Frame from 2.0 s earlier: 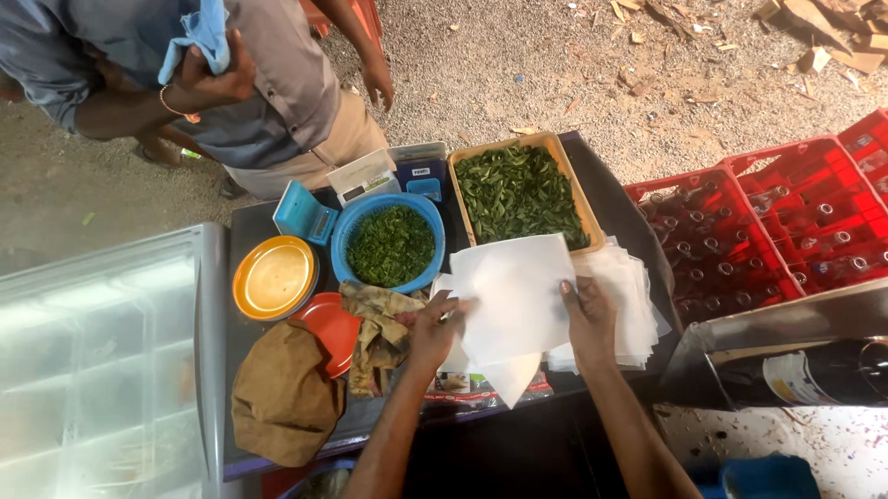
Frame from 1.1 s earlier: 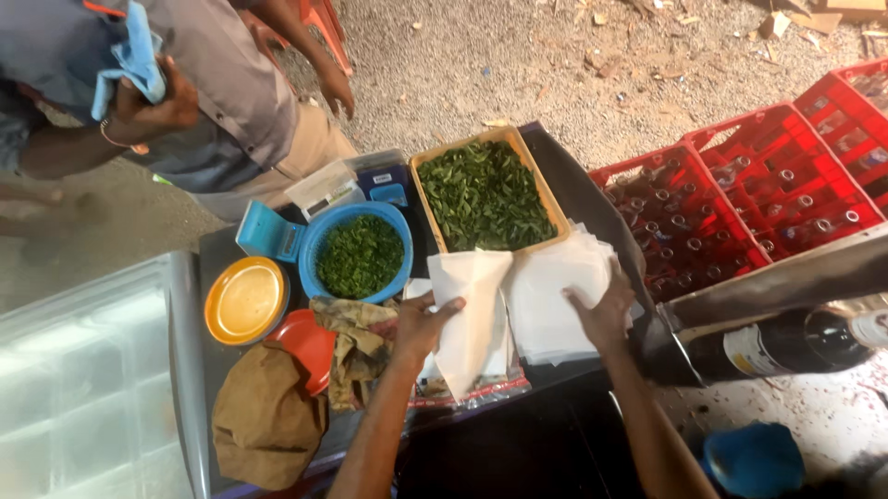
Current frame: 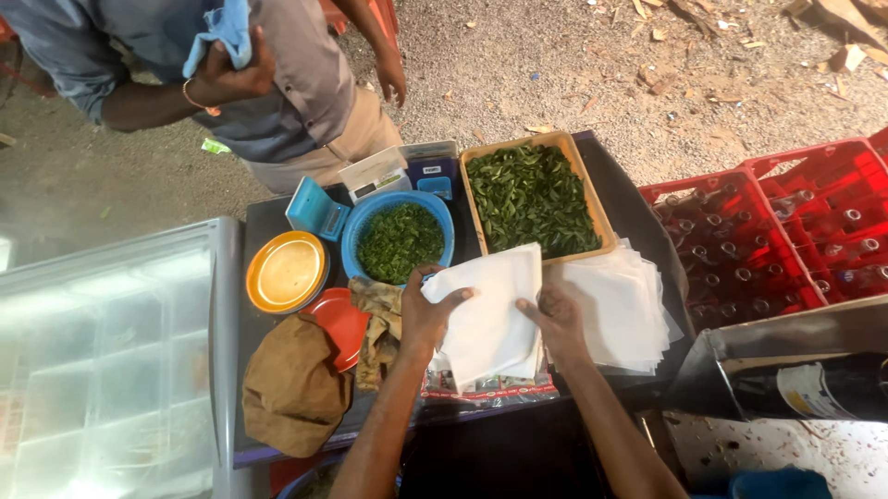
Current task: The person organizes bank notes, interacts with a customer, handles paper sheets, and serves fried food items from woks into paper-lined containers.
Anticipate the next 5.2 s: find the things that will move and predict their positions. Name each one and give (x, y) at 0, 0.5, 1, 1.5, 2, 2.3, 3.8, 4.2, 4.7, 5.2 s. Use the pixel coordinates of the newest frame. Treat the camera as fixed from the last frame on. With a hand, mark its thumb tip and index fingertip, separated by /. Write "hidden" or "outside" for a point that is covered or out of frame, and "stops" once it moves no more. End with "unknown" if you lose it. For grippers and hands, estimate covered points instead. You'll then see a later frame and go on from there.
white paper liner sheets: (486, 312) (480, 323) (485, 358) (478, 351) (487, 353) (492, 349) (497, 346) (499, 328) (490, 301) (497, 295)
white paper sheet: hidden (517, 293) (544, 280) (530, 295) (568, 300) (568, 304) (578, 298) (603, 301) stops
left hand: (473, 294)/(448, 271) (476, 308)/(464, 278) (493, 306)/(497, 294) (487, 297)/(489, 292) (507, 305)/(505, 289) (497, 294)/(496, 283) (496, 287)/(496, 289) (461, 272)/(471, 278) (465, 297)/(457, 287) (458, 298)/(441, 272)
right hand: (519, 303)/(522, 295) (553, 277)/(556, 265) (586, 275)/(593, 261) (585, 286)/(588, 268) (609, 282)/(610, 275) (617, 279)/(618, 271) (603, 301)/(611, 280) (552, 309)/(549, 282) (536, 289)/(546, 271) (549, 283)/(551, 274)

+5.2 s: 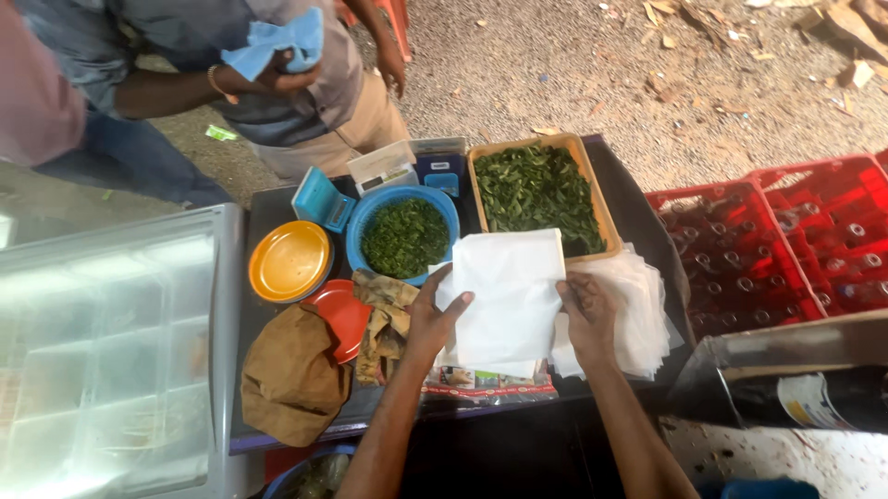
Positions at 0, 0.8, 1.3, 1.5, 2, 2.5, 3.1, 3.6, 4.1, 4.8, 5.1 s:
white paper liner sheets: (506, 295) (425, 283) (391, 320) (410, 306) (491, 302) (497, 332) (486, 310) (451, 331) (439, 337) (398, 305) (411, 295)
white paper sheet: hidden hidden hidden hidden hidden hidden hidden hidden hidden (498, 352) (441, 336)
left hand: (468, 296)/(452, 269) (353, 324)/(333, 306) (365, 333)/(358, 326) (369, 322)/(370, 322) (415, 296)/(415, 294) (417, 303)/(422, 297) (405, 318)/(407, 313) (400, 321)/(396, 315) (443, 314)/(439, 307) (364, 262)/(380, 264) (371, 259)/(401, 256)
right hand: (559, 286)/(562, 278) (486, 258)/(489, 254) (426, 291)/(425, 278) (456, 270)/(457, 262) (575, 317)/(575, 310) (561, 324)/(556, 311) (567, 312)/(564, 304) (491, 310)/(488, 298) (450, 313)/(456, 309) (478, 288)/(469, 313) (422, 271)/(405, 290)

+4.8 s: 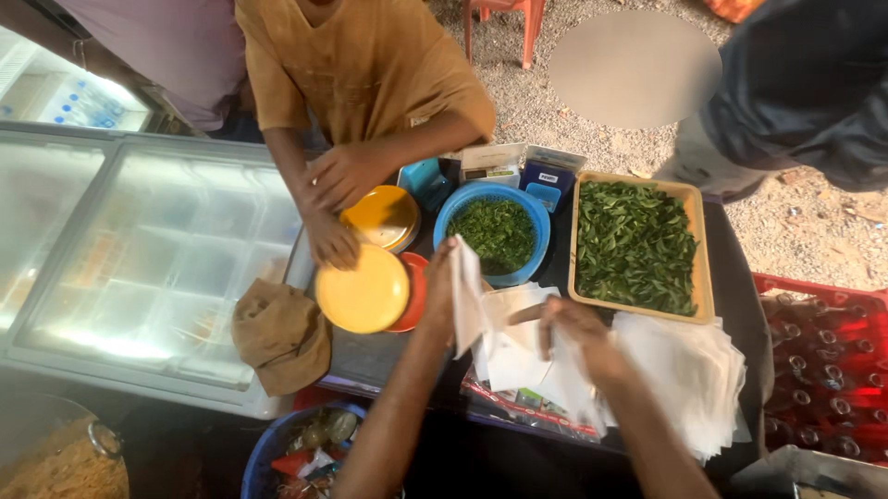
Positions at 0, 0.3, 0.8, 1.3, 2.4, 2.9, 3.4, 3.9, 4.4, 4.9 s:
white paper liner sheets: (468, 294) (488, 290) (517, 321) (511, 324) (504, 308) (446, 291) (444, 280) (450, 288) (452, 292) (419, 286)
white paper sheet: (572, 377) (516, 341) (588, 350) (637, 357) (681, 375) (681, 375) (681, 375) hidden hidden hidden
white paper sheet: hidden hidden hidden hidden (515, 313) (529, 302) (545, 308) (656, 366) (672, 371) (672, 371)
left hand: (449, 242)/(461, 248) (459, 242)/(487, 248) (497, 272)/(527, 276) (501, 309)/(462, 285) (467, 304)/(461, 299) (451, 302)/(419, 284) (499, 308)/(491, 320) (438, 299)/(393, 290) (423, 296)/(407, 300) (400, 281)/(372, 280)
right hand: (560, 305)/(542, 327) (512, 270)/(486, 283) (554, 262)/(563, 224) (677, 378)/(701, 358) (545, 299)/(550, 286) (567, 291)/(568, 288) (583, 310)/(589, 295) (687, 363)/(716, 350) (495, 299)/(502, 282) (537, 280)/(539, 278)

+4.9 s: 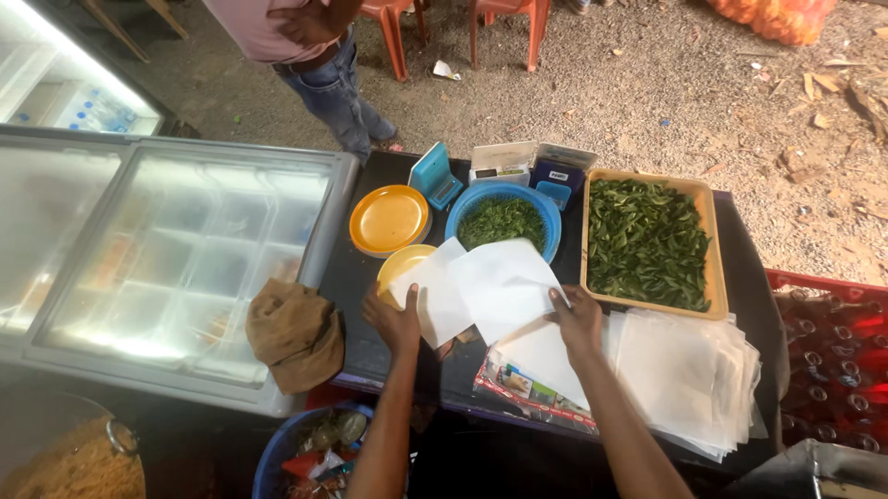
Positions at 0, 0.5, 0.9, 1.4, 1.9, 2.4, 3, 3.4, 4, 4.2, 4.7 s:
white paper liner sheets: (433, 294) (437, 300) (437, 300) (437, 300) (437, 300) (437, 300) (437, 300) (437, 300) (502, 334) (522, 322) (523, 327)
white paper sheet: (506, 286) (554, 318) (663, 337) (803, 396) (803, 396) hidden hidden hidden hidden hidden hidden
white paper sheet: hidden hidden (533, 322) (575, 359) (612, 362) (667, 388) (675, 404) hidden hidden hidden hidden
white paper sheet: hidden hidden hidden hidden (594, 327) (618, 358) (684, 383) (712, 389) stops
left hand: (415, 288)/(387, 286) (509, 307)/(508, 299) (522, 306)/(520, 303) (585, 342)/(582, 337) (592, 340)/(586, 337) (593, 336)/(594, 334) (644, 362)/(616, 333) (591, 347)/(567, 311) (494, 316)/(493, 315) (493, 314)/(494, 318) (486, 293)/(510, 303)
right hand: (552, 291)/(554, 289) (581, 321)/(581, 308) (669, 354)/(679, 341) (629, 367)/(626, 344) (671, 363)/(681, 354) (705, 386)/(753, 381) (730, 396)/(749, 397) (704, 377)/(743, 365) (533, 326)/(527, 307) (548, 324)/(551, 307) (570, 324)/(581, 299)

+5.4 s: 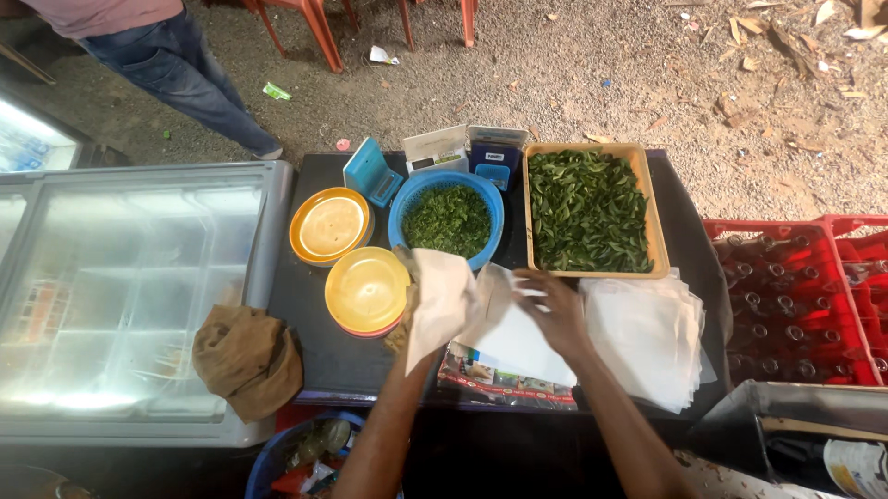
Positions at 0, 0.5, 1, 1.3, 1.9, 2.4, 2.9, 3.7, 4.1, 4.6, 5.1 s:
white paper liner sheets: (440, 302) (495, 284) (484, 281) (465, 296) (481, 336) (456, 340) (523, 395) outside outside hidden hidden
white paper sheet: hidden hidden hidden hidden hidden (618, 336) (639, 360) hidden hidden hidden hidden
left hand: (462, 281)/(466, 278) (413, 283)/(402, 282) (407, 300)/(402, 284) (406, 301)/(404, 296) (475, 307)/(482, 299) (445, 284)/(457, 288) (510, 340)/(542, 340) outside outside outside unknown
right hand: (513, 297)/(518, 274) (587, 272)/(601, 253) (581, 291)/(585, 275) (507, 311)/(509, 283) (511, 309)/(514, 306) (611, 313)/(610, 301) (578, 388)/(582, 361) outside outside unknown

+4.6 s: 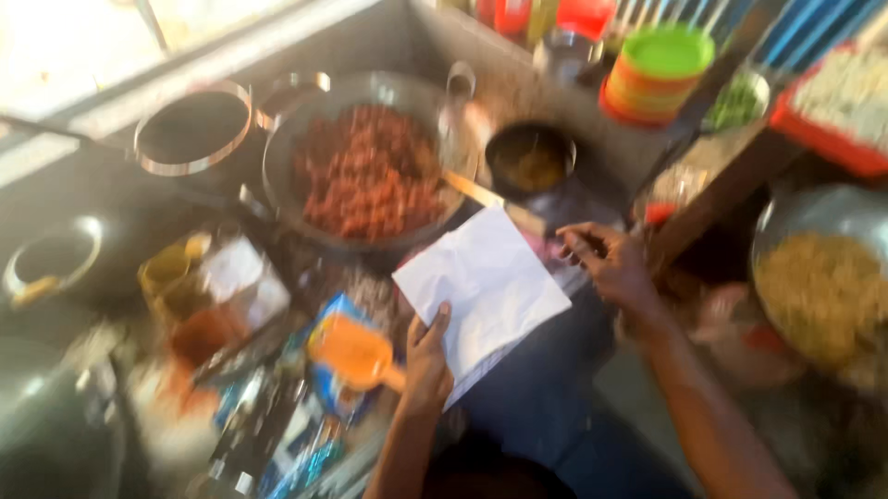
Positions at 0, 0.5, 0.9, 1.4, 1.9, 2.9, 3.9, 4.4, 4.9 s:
white paper liner sheets: (480, 298) (512, 145) (510, 98) (469, 127) (393, 186) (400, 177) (405, 124) (378, 140) (374, 149)
small steel plate: (566, 53) (566, 53) (553, 19) (484, 105) (396, 181) (401, 174) hidden hidden hidden
long-handled metal ladle: (497, 204) (497, 204) (497, 204) (497, 204) (475, 69) (501, 93) (487, 107) (482, 76) (486, 93)
left hand: (446, 312)/(448, 296) (487, 157)/(486, 154) (487, 107)/(488, 108) (445, 130)/(453, 135) (376, 202)/(352, 210) (379, 188)/(379, 191) (383, 154)/(386, 140) (362, 168)/(365, 151) (352, 169)/(354, 157)
right hand: (571, 242)/(559, 239) (560, 63)/(558, 55) (555, 36)/(558, 18) (504, 130)/(503, 129) (534, 98)/(516, 90) (563, 122)/(548, 117) (578, 170)/(561, 141) (571, 133)/(553, 107) (528, 114)/(515, 116)

